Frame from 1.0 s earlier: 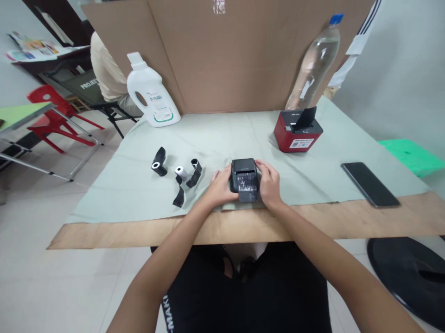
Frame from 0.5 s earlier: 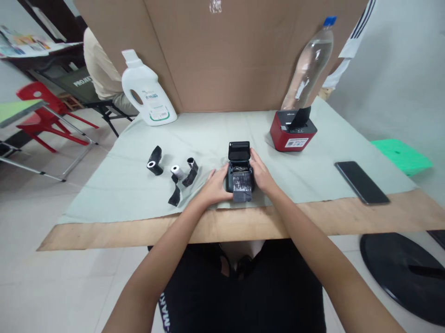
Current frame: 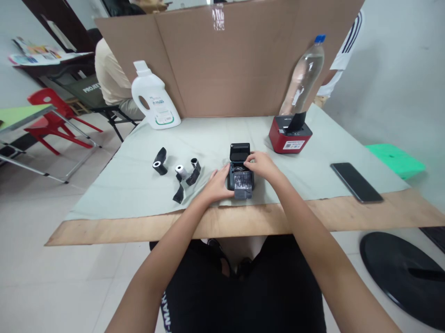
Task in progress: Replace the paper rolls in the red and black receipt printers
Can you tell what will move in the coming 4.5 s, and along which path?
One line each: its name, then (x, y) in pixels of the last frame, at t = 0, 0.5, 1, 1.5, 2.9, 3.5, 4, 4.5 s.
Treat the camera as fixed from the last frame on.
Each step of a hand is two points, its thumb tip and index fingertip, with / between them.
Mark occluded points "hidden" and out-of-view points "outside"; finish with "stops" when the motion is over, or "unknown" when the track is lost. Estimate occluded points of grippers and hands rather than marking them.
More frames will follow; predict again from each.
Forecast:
black portable receipt printer: (241, 176) (242, 177) (241, 175) (245, 179) (243, 175) (244, 174) (245, 173) (246, 153)
paper roll with long black printed tail: (241, 172) (242, 170) (246, 161) (192, 145) (169, 182) (166, 172) stops
white paper roll with black tail: (180, 173) (180, 173) (180, 173) (180, 173) hidden (179, 171) (180, 174) (208, 165)
left hand: (238, 193)/(233, 162) (236, 193)/(233, 163) (240, 193)/(235, 163) (242, 194)/(239, 166) (241, 192)/(239, 164) (236, 184)/(237, 165) (236, 184)/(238, 166) (240, 192)/(238, 178)
right hand: (246, 163)/(244, 166) (246, 171)/(243, 165) (252, 161)/(251, 158) (185, 136)/(191, 139) (163, 169)/(161, 169) (180, 168)/(176, 168) (182, 173)/(173, 173) (212, 165)/(208, 144)

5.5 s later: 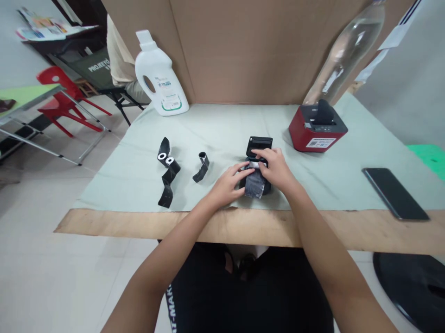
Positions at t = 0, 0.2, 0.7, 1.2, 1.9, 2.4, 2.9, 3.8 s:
black portable receipt printer: (258, 176) (258, 174) (258, 175) (256, 176) (256, 176) (257, 176) (270, 171) (350, 176)
left hand: (245, 186)/(257, 171) (246, 185)/(256, 173) (245, 179)/(251, 176) (247, 184)/(251, 165) (253, 195)/(252, 168) (239, 177)/(250, 176) (240, 184)/(246, 173) (249, 195)/(251, 178)
right hand: (257, 163)/(249, 152) (265, 149)/(274, 130) (263, 161)/(261, 151) (263, 162)/(258, 154) (261, 164)/(260, 154) (248, 189)/(266, 167) (262, 183)/(280, 167) (341, 186)/(361, 178)

